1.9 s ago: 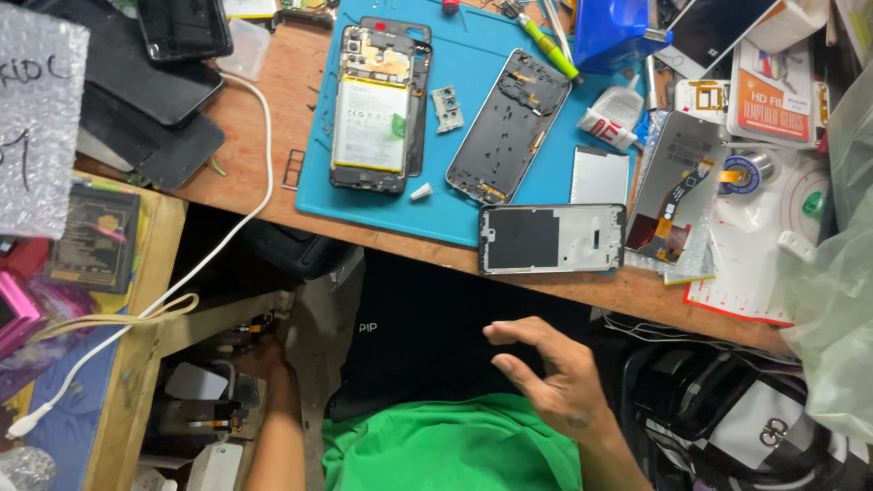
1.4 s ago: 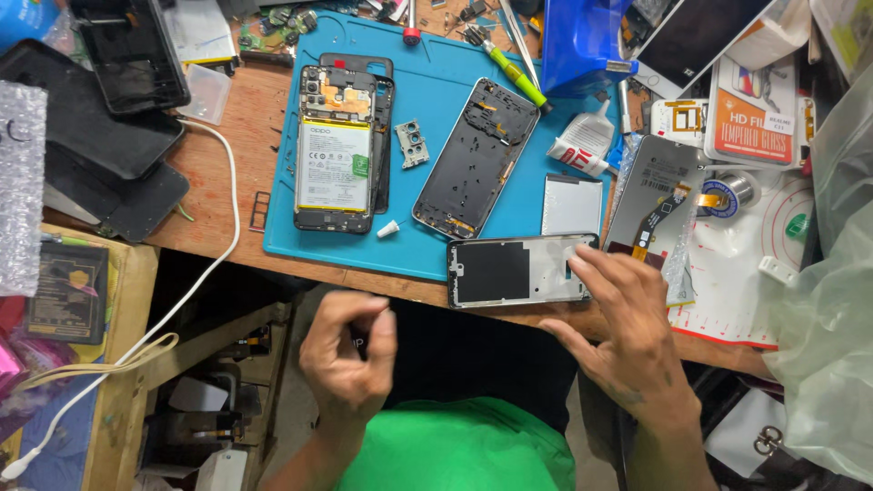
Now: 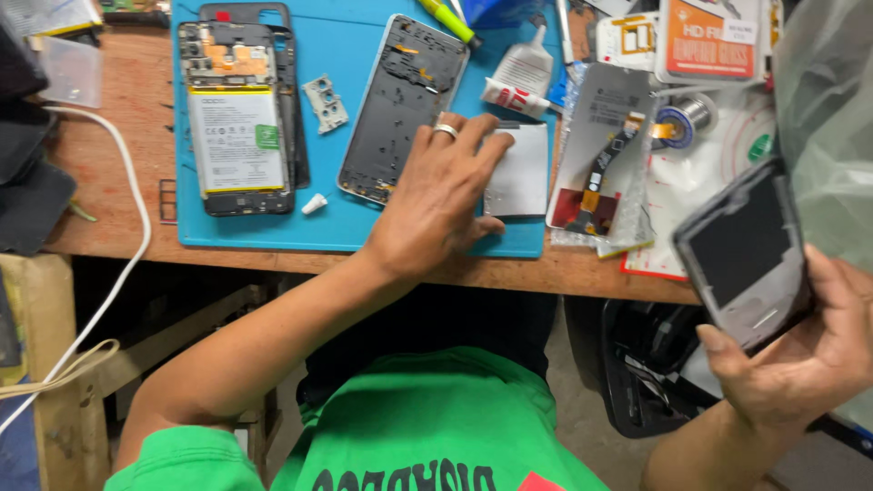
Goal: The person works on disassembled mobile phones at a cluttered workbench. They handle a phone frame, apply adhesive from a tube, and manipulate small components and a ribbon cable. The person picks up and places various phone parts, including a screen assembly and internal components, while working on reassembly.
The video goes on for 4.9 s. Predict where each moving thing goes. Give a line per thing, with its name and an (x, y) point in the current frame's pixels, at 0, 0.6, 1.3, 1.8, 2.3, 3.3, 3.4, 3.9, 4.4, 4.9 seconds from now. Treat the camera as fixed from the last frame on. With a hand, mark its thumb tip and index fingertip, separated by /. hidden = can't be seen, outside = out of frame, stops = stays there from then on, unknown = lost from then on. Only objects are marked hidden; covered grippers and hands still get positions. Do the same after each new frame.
silver and black phone midframe: (747, 256) (807, 260) (687, 243) (543, 237) (515, 223) (515, 220) (518, 217) (520, 213) stops
flat silver battery: (518, 169) (543, 160) (517, 183) (493, 168) stops
black motherboard cover plate: (420, 64) (420, 64) (420, 64) (420, 64) (424, 64) (428, 47) (429, 46) (409, 85) (397, 97) (397, 97)
small black speaker module: (368, 184) (368, 184) (368, 184) (368, 184) (368, 184) (368, 184) (368, 184) (368, 184) (395, 207) (401, 207)
left hand: (494, 230)/(507, 140) (521, 193)/(503, 160) (496, 235)/(489, 216) (369, 79)/(377, 67) (396, 78)/(390, 16) unknown
right hand: (699, 323)/(795, 255) (762, 347)/(847, 273) (675, 319)/(736, 248) (534, 294)/(590, 237) (498, 277)/(555, 219) (490, 274)/(548, 213) (490, 272)/(549, 211) (484, 269)/(549, 213) stops

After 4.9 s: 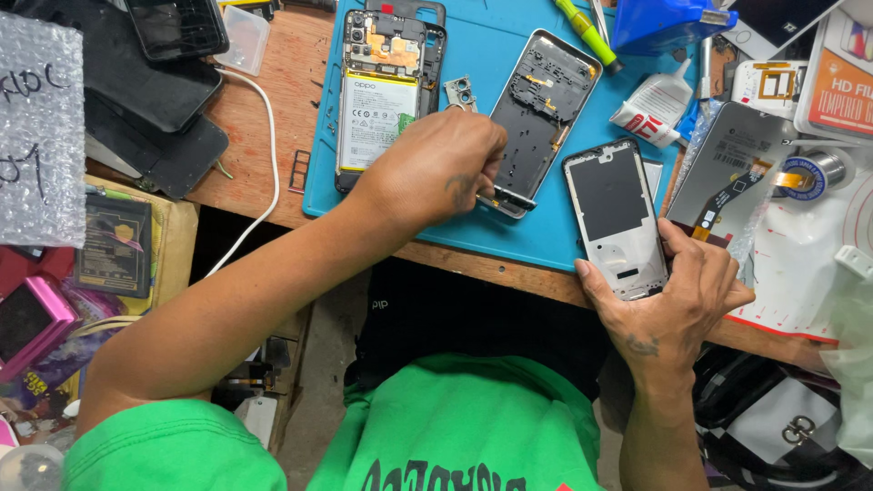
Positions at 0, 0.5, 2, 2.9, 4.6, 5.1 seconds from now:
silver and black phone midframe: (617, 221) (619, 222) (701, 223) (667, 228) (608, 210) (610, 206)
silver-edged phone back housing: (540, 123) (540, 123) (490, 57) (528, 158) (505, 158) (505, 158)
black motherboard cover plate: (548, 91) (548, 91) (525, 3) (537, 128) (525, 122) (525, 122)
small black speaker module: (507, 199) (536, 139) (479, 116) (518, 202) (499, 195) (499, 195)
left hand: (485, 179)/(479, 176) (513, 137)/(508, 133) (519, 143)/(463, 37) (542, 231)/(493, 152) unknown
right hand: (577, 271)/(657, 231) (579, 271)/(659, 233) (657, 273)/(747, 251) (627, 278)/(712, 247) (576, 253)/(658, 207) (577, 253)/(664, 203)

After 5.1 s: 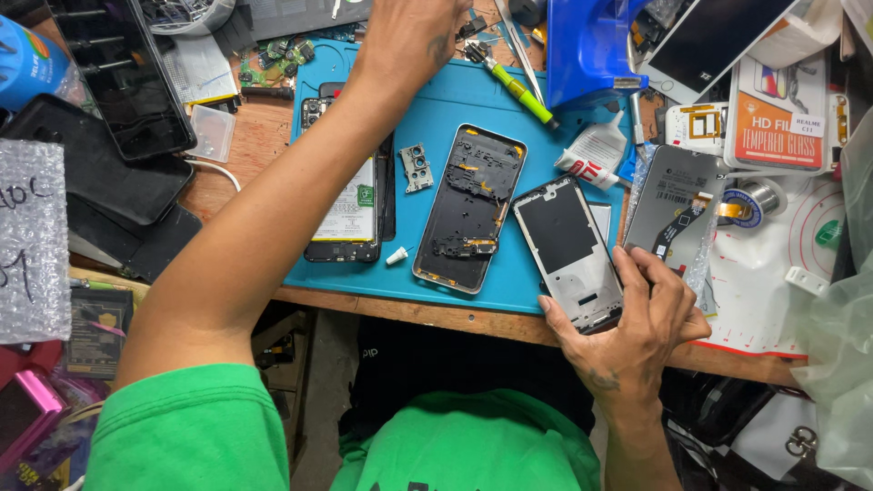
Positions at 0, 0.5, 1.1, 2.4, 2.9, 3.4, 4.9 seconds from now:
silver and black phone midframe: (570, 256) (575, 259) (573, 285) stops
thin metal pin: hidden hidden (556, 396) (537, 405) (539, 399) (540, 399) (551, 410)
right hand: (544, 305)/(617, 254) (563, 323)/(629, 284) (585, 399)/(572, 385) (570, 408)/(556, 402) (563, 403)/(555, 401) (564, 402)/(553, 407) (576, 406)/(567, 418)

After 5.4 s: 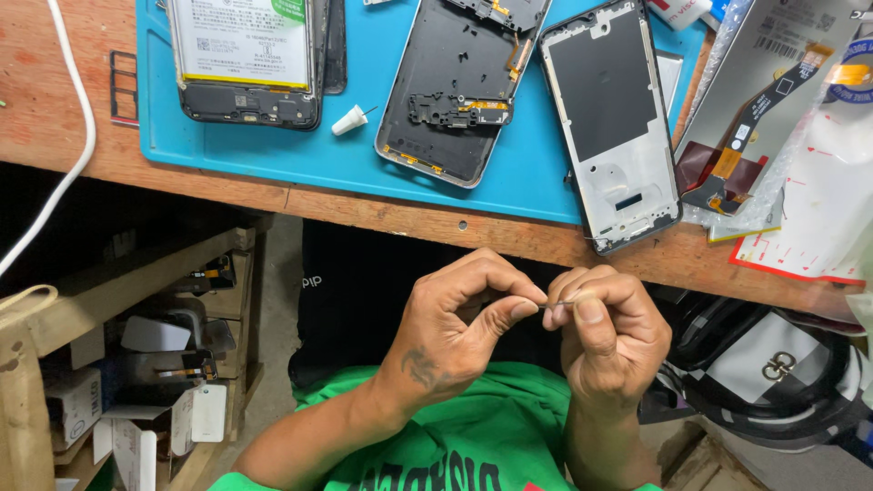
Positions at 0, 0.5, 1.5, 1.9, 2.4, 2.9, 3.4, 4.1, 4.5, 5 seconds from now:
opened OPPO phone with battery: (248, 33) (248, 33) (248, 33) (248, 33) (248, 33) (248, 33) (248, 33) (248, 33) outside outside
thin metal pin: (558, 304) (557, 310) (542, 317) (538, 324) (540, 328) (503, 344) (514, 297) (492, 302) (507, 297) (507, 293)
left hand: (534, 306)/(535, 300) (537, 318)/(533, 298) (525, 318)/(521, 314) (527, 323)/(521, 322) (525, 365)/(519, 335) (479, 375)/(464, 361) (396, 340)/(389, 326) (335, 65)/outside (327, 40)/outside (331, 45)/outside
right hand: (589, 301)/(575, 306) (580, 311)/(572, 318) (544, 320)/(559, 312) (544, 326)/(558, 317) (549, 316)/(562, 309) (518, 328)/(532, 321) (532, 294)/(542, 290) (505, 304)/(516, 294) (520, 299)/(531, 292) (521, 296)/(532, 290)

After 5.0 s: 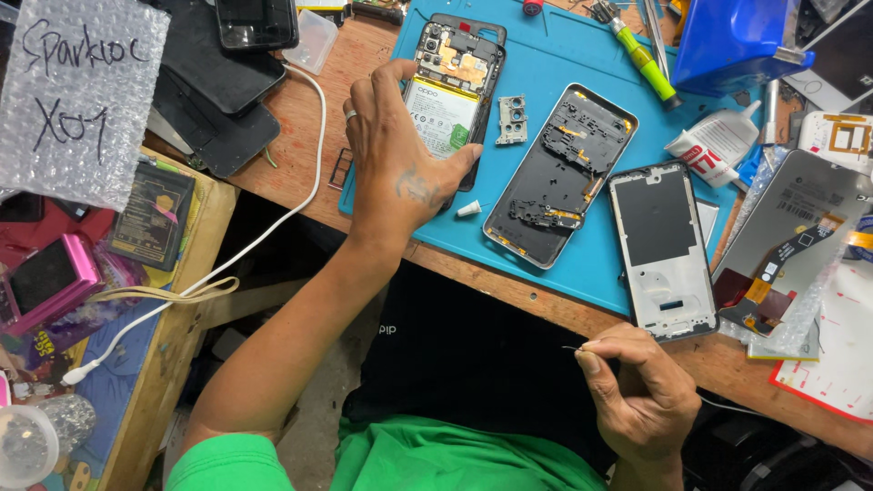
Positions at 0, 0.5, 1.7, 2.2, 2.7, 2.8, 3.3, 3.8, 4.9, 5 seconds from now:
opened OPPO phone with battery: (446, 106) (443, 103) (376, 69) (405, 94) (433, 105) (437, 103) (450, 117) (454, 116) (414, 81) (396, 68)
black plastic phone rim frame: hidden hidden (478, 127) (478, 127) (478, 127) (478, 127) (478, 127) (504, 115) (471, 76) (464, 60)
left hand: (477, 154)/(407, 65) (470, 147)/(407, 67) (411, 101)/(337, 23) (431, 129)/(368, 55) (453, 146)/(400, 67) (457, 150)/(406, 70) (467, 161)/(421, 79) (478, 160)/(422, 72) (447, 111)/(377, 53) (435, 95)/(362, 37)

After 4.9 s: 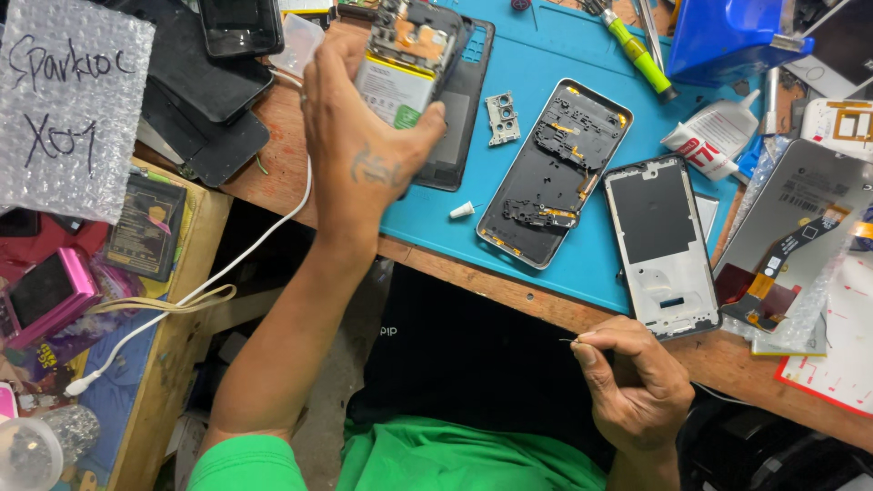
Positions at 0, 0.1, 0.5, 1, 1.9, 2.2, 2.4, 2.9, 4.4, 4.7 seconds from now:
silver and black phone midframe: (662, 247) (662, 247) (662, 247) (662, 247) (662, 247) (662, 247) (662, 247) (662, 247) (666, 240) (718, 251)
opened OPPO phone with battery: (400, 79) (380, 67) (369, 54) (441, 81) stops
black plastic phone rim frame: (445, 75) (434, 59) (427, 45) hidden hidden hidden hidden hidden hidden hidden
thin metal pin: (567, 341) (568, 340) (569, 340) (568, 340) (599, 333) (635, 308) (636, 308) (642, 330) (637, 309) (639, 315)
left hand: (435, 109)/(361, 53) (422, 93)/(344, 37) (417, 81)/(340, 21) (478, 112)/(407, 43) (584, 142)/(586, 114) (639, 333)/(647, 296) (630, 316)/(639, 296) (640, 330)/(631, 318) (634, 307)/(628, 311) (634, 313)/(628, 320)
right hand: (578, 344)/(588, 339) (579, 343)/(587, 338) (579, 344)/(590, 339) (579, 344)/(590, 340) (610, 340)/(617, 333) (638, 317)/(652, 305) (635, 316)/(648, 304) (643, 333)/(652, 332) (640, 298)/(754, 236) (699, 312)/(817, 253)

